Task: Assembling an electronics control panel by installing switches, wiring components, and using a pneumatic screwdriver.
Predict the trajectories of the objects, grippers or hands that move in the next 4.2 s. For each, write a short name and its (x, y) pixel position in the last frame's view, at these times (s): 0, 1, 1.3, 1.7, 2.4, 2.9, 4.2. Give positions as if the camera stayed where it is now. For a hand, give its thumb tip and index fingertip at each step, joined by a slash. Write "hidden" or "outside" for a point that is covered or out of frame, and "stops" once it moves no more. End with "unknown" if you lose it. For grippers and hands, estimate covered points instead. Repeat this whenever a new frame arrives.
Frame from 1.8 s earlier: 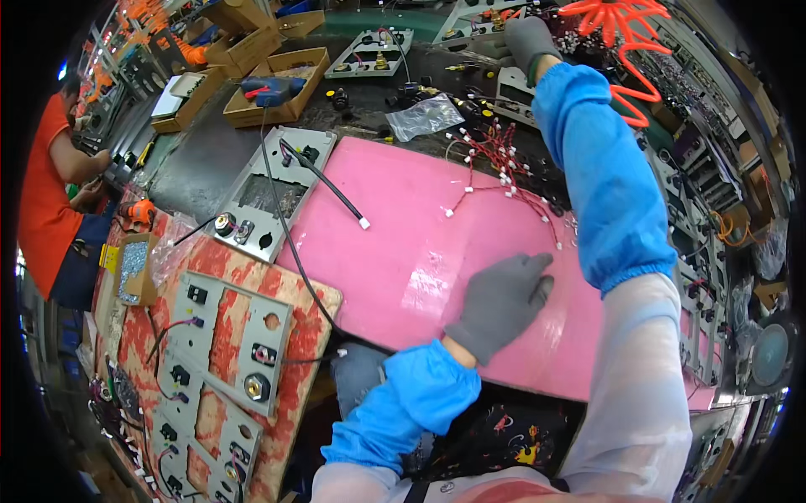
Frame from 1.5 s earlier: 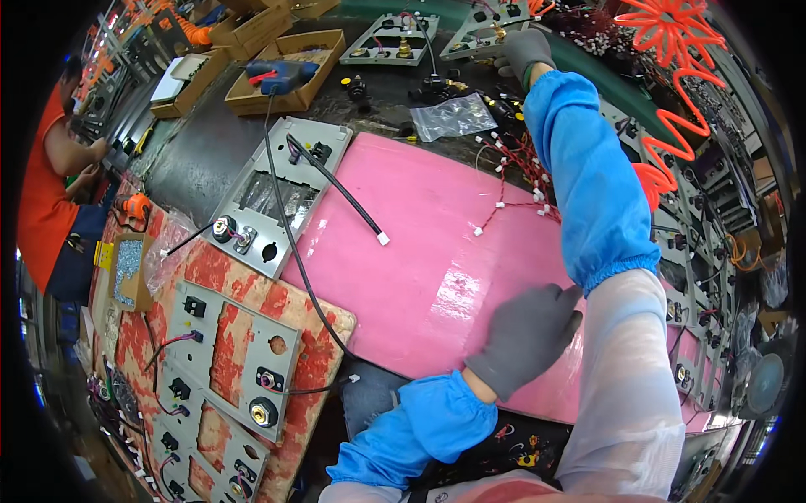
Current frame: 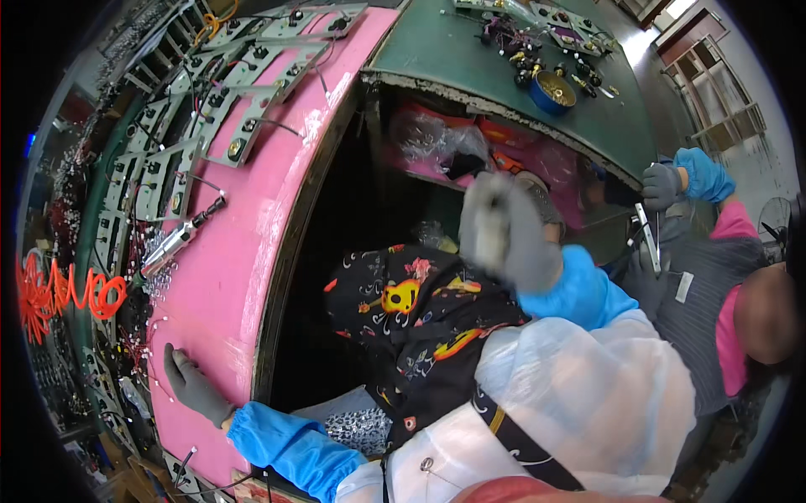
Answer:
left hand: (177, 352)/(172, 343) (171, 358)/(167, 347) (174, 360)/(170, 350) (174, 363)/(168, 357) (169, 361)/(166, 361) (171, 366)/(166, 365) (181, 351)/(175, 344)
right hand: (490, 163)/(505, 192) (335, 302)/(353, 319) (385, 232)/(385, 249) (479, 184)/(473, 175) (470, 164)/(454, 153) (474, 184)/(471, 167) (387, 273)/(373, 257)

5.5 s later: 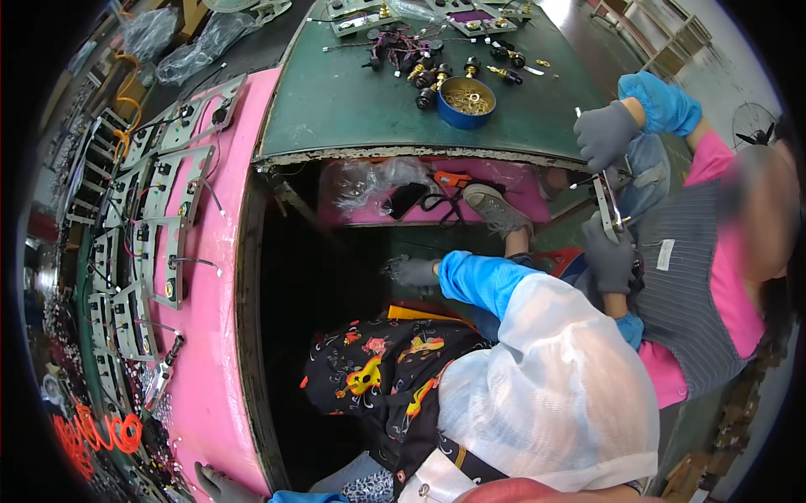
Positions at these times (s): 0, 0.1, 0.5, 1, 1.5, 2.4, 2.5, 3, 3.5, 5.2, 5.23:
right hand: (402, 284)/(402, 286) (410, 289)/(405, 286) (424, 284)/(419, 279) (413, 290)/(407, 284) (414, 291)/(409, 285) (417, 302)/(418, 298) (411, 303)/(410, 298) (389, 24)/(378, 11) outside outside outside

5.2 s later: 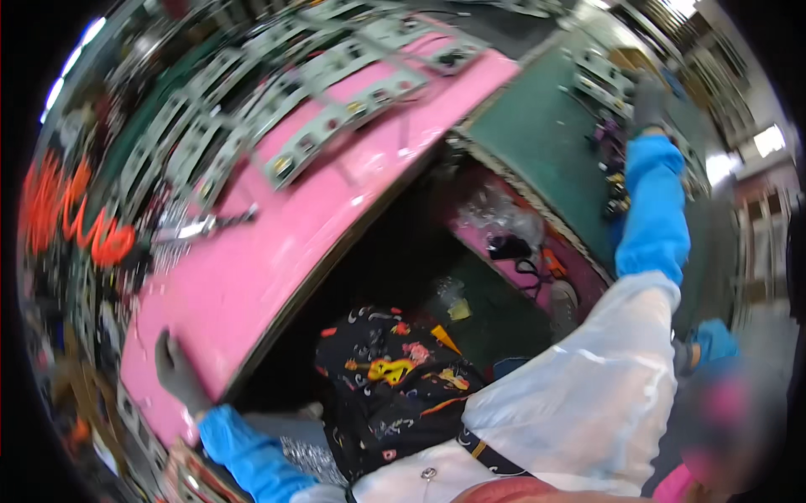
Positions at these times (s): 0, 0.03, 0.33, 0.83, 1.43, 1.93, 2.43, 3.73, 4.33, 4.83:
grey metal control panel with switches and cables: (208, 161) (208, 161) (208, 161) (207, 159) (161, 218) (191, 299) (193, 369) (201, 360) (217, 351) (217, 348)
left hand: (170, 336)/(166, 327) (171, 332)/(167, 323) (173, 338)/(167, 329) (174, 335)/(170, 326) (172, 334)/(167, 324) (153, 344)/(163, 317) (126, 369)/(121, 353) (149, 343)/(140, 328) (172, 333)/(172, 323) (173, 330)/(171, 324)
right hand: (646, 73)/(640, 69) (640, 64)/(632, 59) (382, 108)/(357, 82) (252, 138)/(247, 139) (230, 195)/(198, 196) (233, 318)/(211, 315) (255, 386)/(227, 380) (133, 278)/(138, 272) (143, 295)/(144, 299) (142, 305)/(146, 307)

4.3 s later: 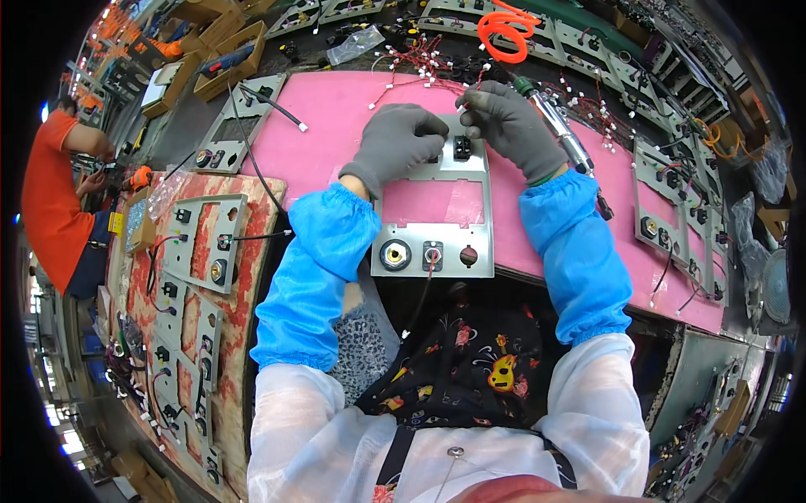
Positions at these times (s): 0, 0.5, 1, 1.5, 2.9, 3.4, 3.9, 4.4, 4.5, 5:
grey metal control panel with switches and cables: (435, 201) (437, 199) (436, 200) (438, 200) (418, 198) (425, 200) (442, 199) stops
thin red and black wire with white connector: (477, 82) (474, 83) (466, 91) (463, 88) hidden hidden (452, 93) (445, 92) stops
left hand: (434, 141)/(438, 134) (438, 140)/(436, 133) (440, 141)/(433, 135) (442, 142)/(433, 133) (412, 138)/(408, 122) (426, 139)/(422, 135) (438, 140)/(435, 134) (436, 136)/(432, 133) stops
right hand: (476, 95)/(466, 95) (469, 98)/(462, 102) (459, 102)/(457, 105) (455, 106)/(455, 105) (424, 112)/(424, 100) (443, 111)/(440, 101) (450, 111)/(450, 107) (441, 111)/(444, 107) stops

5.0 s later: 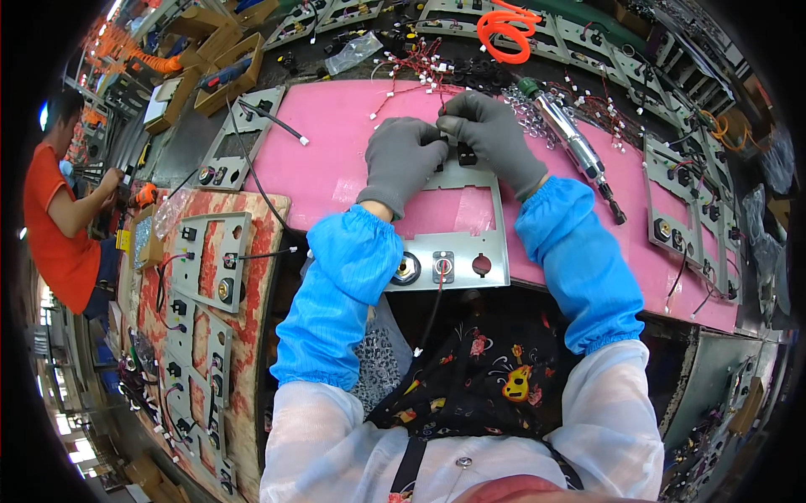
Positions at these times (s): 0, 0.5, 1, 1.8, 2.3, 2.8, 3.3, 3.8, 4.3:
thin red and black wire with white connector: (442, 102) (434, 104) (434, 107) (424, 106) (420, 108) (423, 106) (430, 101) (421, 106) (433, 104)

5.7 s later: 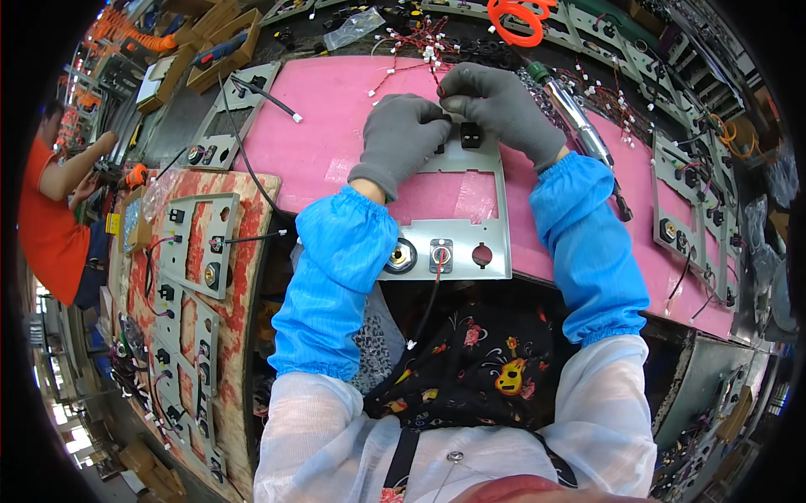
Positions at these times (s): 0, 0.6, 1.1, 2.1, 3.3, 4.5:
right hand: (449, 107)/(445, 94) (450, 105)/(446, 94) (443, 107)/(439, 94) (440, 107)/(436, 93) (440, 98)/(430, 86) (452, 104)/(445, 98)

